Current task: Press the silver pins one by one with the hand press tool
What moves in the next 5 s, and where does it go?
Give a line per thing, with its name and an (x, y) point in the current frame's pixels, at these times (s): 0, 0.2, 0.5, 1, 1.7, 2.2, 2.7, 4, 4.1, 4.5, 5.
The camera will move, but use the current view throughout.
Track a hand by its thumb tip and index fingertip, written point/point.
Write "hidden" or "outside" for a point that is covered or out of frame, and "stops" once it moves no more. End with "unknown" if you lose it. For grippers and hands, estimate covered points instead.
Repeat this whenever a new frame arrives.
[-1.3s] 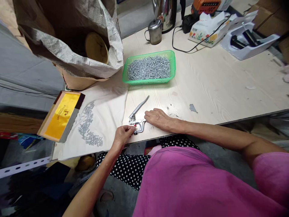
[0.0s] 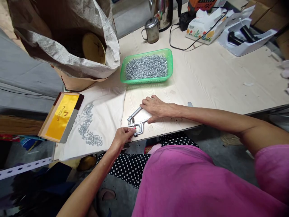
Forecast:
silver hand press tool: (139, 121) (138, 121) (143, 118) (146, 116) (137, 122) (137, 124) stops
small silver pin: hidden hidden hidden hidden hidden hidden hidden (106, 130) (107, 130) (107, 130) (100, 129)
left hand: (139, 129)/(134, 134) (137, 129)/(132, 135) (145, 123)/(142, 112) (145, 119)/(145, 116) (160, 132)/(157, 119) (161, 154)/(163, 148) (87, 125)/(89, 124) (108, 130)/(107, 131) (108, 130)/(107, 131) (111, 131)/(107, 133) (103, 128)/(102, 129)
right hand: (146, 122)/(144, 109) (147, 121)/(145, 111) (148, 121)/(145, 111) (149, 115)/(151, 115) (142, 107)/(143, 107) (132, 133)/(135, 133) (125, 81)/(124, 81) (106, 128)/(107, 130) (107, 128)/(108, 130) (106, 130)/(107, 132) (104, 125)/(102, 126)

